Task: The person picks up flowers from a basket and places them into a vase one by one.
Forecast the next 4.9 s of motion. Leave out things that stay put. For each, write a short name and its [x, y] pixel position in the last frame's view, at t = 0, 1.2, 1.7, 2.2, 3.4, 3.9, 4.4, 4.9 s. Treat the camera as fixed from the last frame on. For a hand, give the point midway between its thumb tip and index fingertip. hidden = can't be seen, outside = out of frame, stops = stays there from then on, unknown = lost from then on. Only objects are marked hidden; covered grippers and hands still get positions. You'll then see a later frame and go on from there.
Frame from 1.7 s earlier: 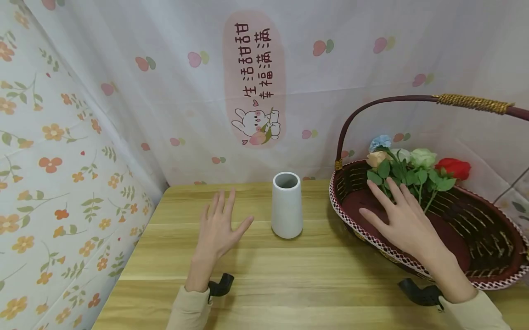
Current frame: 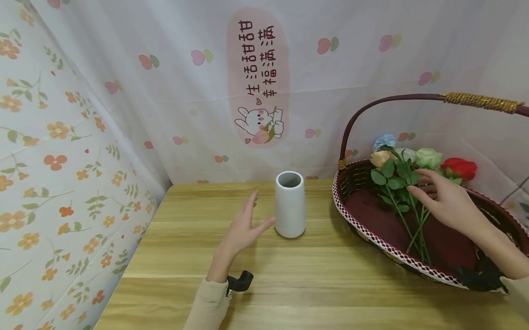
light blue carnation: [386, 144] [386, 144] [386, 144] [386, 144] [387, 145] [401, 136] [420, 120] [433, 114]
left hand: [269, 204] [285, 199] [291, 198] stops
right hand: [416, 180] [421, 179] [420, 182] [416, 187] [409, 183] [410, 173] [420, 160] [426, 153]

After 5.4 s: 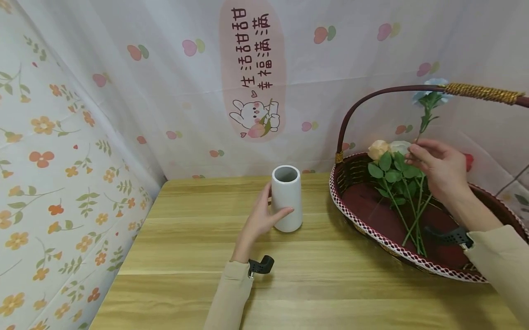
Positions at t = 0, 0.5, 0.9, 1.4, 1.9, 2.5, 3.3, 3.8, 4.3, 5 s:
light blue carnation: [430, 103] [417, 109] [403, 113] [388, 120] [362, 112] [335, 93] [303, 57] [278, 43] [260, 34] [254, 68]
right hand: [418, 144] [403, 154] [391, 162] [377, 170] [362, 168] [345, 147] [317, 112] [298, 97] [281, 91] [278, 119]

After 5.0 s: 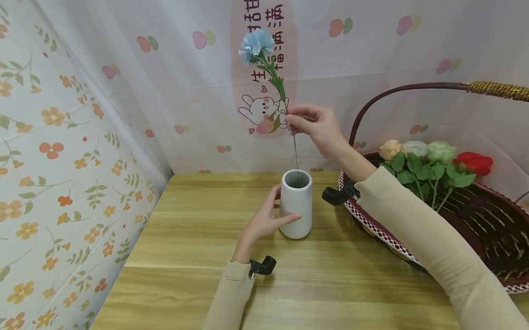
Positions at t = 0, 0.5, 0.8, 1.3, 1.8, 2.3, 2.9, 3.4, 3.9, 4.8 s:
light blue carnation: [265, 62] [264, 81] [264, 90] [259, 103] [258, 107] [257, 114] [258, 119] [261, 120] [258, 123] [258, 125]
right hand: [289, 116] [289, 132] [288, 139] [285, 152] [286, 155] [285, 162] [286, 169] [288, 173] [290, 171] [305, 161]

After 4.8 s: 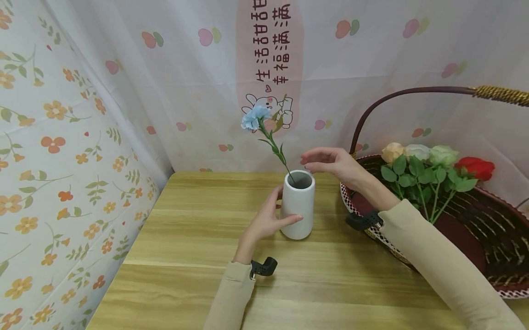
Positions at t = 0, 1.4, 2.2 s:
right hand: [308, 162] [369, 142] [416, 143]

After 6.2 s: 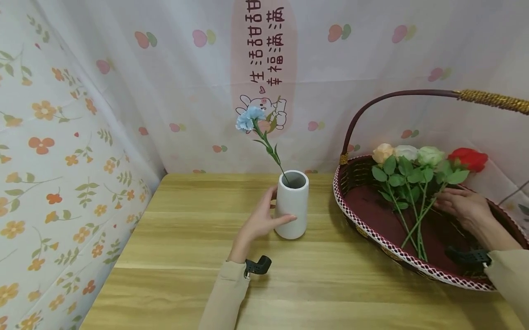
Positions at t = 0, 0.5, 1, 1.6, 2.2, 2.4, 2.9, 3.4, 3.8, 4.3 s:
red rose: hidden hidden [489, 142] [488, 129] [453, 124] [443, 126] [414, 129] [389, 125] [383, 114] [386, 79]

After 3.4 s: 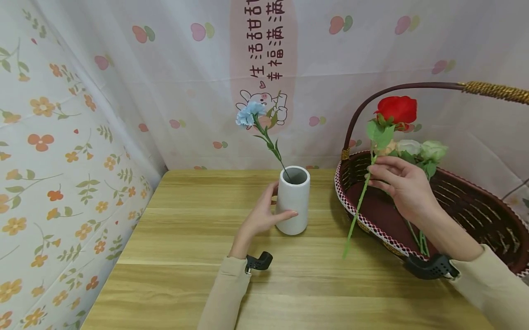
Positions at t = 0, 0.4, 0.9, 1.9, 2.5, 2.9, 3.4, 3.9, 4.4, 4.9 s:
red rose: [391, 119] [385, 108] [388, 72] [386, 40] [370, 45] [347, 63] [331, 79] [321, 91] [310, 99] [302, 105]
right hand: [378, 164] [369, 157] [366, 124] [355, 92] [340, 97] [326, 112] [315, 126] [309, 138] [304, 146] [300, 152]

